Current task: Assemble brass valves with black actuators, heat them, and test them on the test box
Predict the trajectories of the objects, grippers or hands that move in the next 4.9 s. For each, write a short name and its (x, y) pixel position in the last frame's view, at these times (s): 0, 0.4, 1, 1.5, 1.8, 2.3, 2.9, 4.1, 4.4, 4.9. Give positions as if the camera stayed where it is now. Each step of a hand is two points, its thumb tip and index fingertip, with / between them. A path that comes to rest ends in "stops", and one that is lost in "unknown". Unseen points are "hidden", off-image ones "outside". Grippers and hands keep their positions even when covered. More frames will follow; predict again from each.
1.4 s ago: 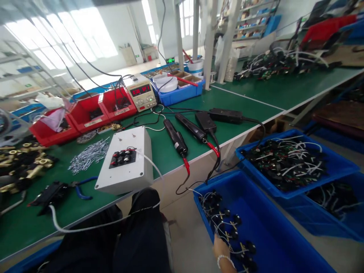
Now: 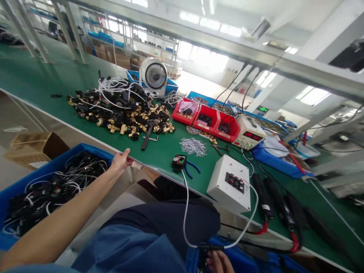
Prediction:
black actuator with white cable: (179, 162) (179, 162) (181, 159) (170, 146) (166, 150) (170, 154) (169, 141) (167, 145) stops
brass valve with black collar: hidden hidden hidden hidden hidden hidden hidden (133, 136) (140, 138) (167, 156)

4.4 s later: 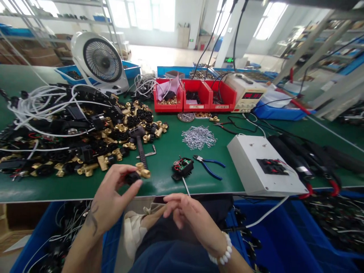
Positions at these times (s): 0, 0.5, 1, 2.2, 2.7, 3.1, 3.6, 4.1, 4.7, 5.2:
black actuator with white cable: (182, 168) (182, 168) (186, 165) (170, 164) (169, 169) (177, 171) (187, 166) (186, 170) (185, 167) (184, 166)
brass valve with black collar: (138, 174) (203, 198) (215, 201) (188, 205) (186, 204) (189, 201) (192, 189) (190, 191) (186, 182) (185, 180)
left hand: (139, 179)/(136, 171) (189, 190)/(193, 178) (189, 171)/(182, 156) (166, 165)/(166, 146) (152, 170)/(166, 151) (164, 174)/(175, 153) (195, 200)/(176, 154) (189, 195)/(180, 167) (182, 181)/(186, 163) unknown
right hand: (183, 194)/(164, 202) (210, 216)/(193, 194) (202, 217)/(210, 187) (192, 206)/(186, 186) (194, 205)/(185, 190) (197, 198)/(184, 188) (196, 185)/(192, 177) (197, 171)/(193, 162) (203, 148)/(204, 149) (200, 149)/(199, 149)

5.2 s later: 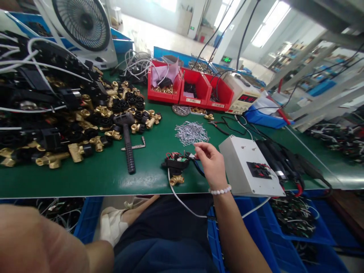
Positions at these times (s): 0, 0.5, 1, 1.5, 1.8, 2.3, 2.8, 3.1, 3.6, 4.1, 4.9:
black actuator with white cable: (176, 162) (176, 162) (175, 166) (182, 173) (177, 174) (173, 164) (174, 165) (175, 166) stops
brass valve with black collar: (177, 179) (177, 179) (180, 182) (185, 201) (182, 197) (176, 179) (177, 181) (178, 182) stops
small metal retaining clip: (193, 144) (201, 163) (191, 171) (184, 182) (177, 182) (176, 164) (177, 167) (177, 168) (178, 168) (177, 171) (178, 171)
blue-handled cutting pliers: (196, 162) (196, 162) (196, 162) (196, 162) (196, 162) (197, 162) (208, 159) (219, 156) (252, 138) (194, 171) (206, 165)
right hand: (195, 146)/(193, 146) (206, 164)/(204, 159) (199, 168)/(197, 165) (196, 180)/(191, 181) (187, 179)/(181, 181) (196, 170)/(197, 158) unknown

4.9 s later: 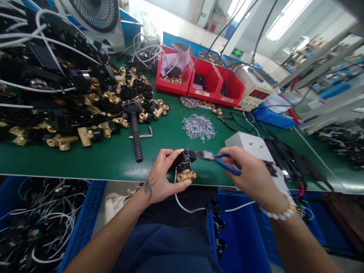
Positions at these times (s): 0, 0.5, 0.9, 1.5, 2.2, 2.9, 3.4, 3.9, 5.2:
black actuator with white cable: (184, 159) (185, 159) (183, 160) (180, 160) (181, 161) (176, 171) (178, 161) (181, 155) (182, 157)
blue-handled cutting pliers: (216, 159) (298, 150) (200, 166) (209, 173) stops
black rubber mallet: (134, 123) (134, 123) (134, 123) (134, 123) (134, 123) (134, 123) (158, 88) (215, 167) (300, 151)
left hand: (189, 181)/(184, 151) (189, 180)/(184, 151) (189, 180)/(184, 151) (188, 181)/(182, 153) (188, 182)/(184, 154) (189, 179)/(185, 156) (186, 178)/(179, 164) (185, 176)/(179, 162) (185, 176)/(176, 165)
right hand: (222, 164)/(217, 159) (238, 154)/(238, 151) (211, 166)/(208, 164) (190, 162)/(190, 161) (190, 163)/(185, 157) (133, 138)/(141, 125) (164, 131)/(162, 129) (241, 196)/(234, 195) (265, 187)/(252, 201)

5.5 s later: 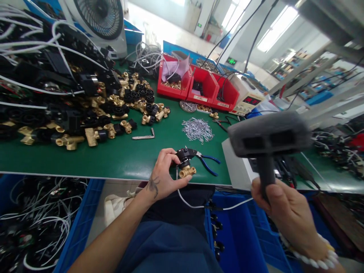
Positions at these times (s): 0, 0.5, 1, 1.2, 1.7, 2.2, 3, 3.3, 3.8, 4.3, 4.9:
black rubber mallet: (266, 153) (207, 167) (227, 161) (226, 163) (222, 162) (264, 154) (204, 166) (211, 162) (211, 162) (209, 163) (221, 161)
left hand: (187, 175)/(179, 164) (188, 175)/(179, 158) (189, 175)/(183, 150) (189, 174)/(184, 150) (189, 174)/(183, 150) (190, 175)/(184, 150) (190, 174)/(184, 150) (189, 174)/(184, 150) (189, 174)/(185, 151) stops
right hand: (251, 180)/(249, 197) (236, 186)/(240, 198) (239, 184)/(247, 200) (240, 185)/(244, 200) (235, 184)/(241, 198) (245, 179)/(245, 195) (225, 182)/(233, 195) (230, 179)/(236, 194) (227, 181)/(237, 195) (228, 181)/(237, 196) (230, 180)/(240, 195)

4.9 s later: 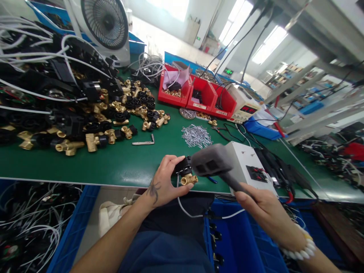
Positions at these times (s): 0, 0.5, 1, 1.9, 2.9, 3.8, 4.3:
black actuator with white cable: (183, 165) (181, 166) (183, 167) (181, 172) (206, 177) (188, 165) (188, 167)
brass valve with black collar: (189, 180) (188, 181) (189, 180) (189, 199) (210, 207) (191, 180) (192, 182)
small metal retaining clip: hidden hidden hidden (180, 185) (208, 192) (189, 171) (189, 172)
blue-handled cutting pliers: (212, 178) (212, 178) (212, 178) (212, 178) (212, 178) (203, 166) (256, 163)
black rubber mallet: (221, 170) (207, 176) (221, 172) (144, 129) (150, 131) stops
left hand: (190, 183)/(186, 159) (191, 184)/(186, 159) (190, 184)/(186, 159) (187, 198)/(179, 175) (196, 191)/(202, 192) (192, 183)/(182, 171) (192, 185)/(182, 173)
right hand: (230, 189)/(240, 205) (226, 191)/(235, 207) (228, 190)/(237, 206) (158, 157)/(154, 146) (215, 187)/(211, 167) (204, 174)/(206, 164) (230, 175)/(228, 168)

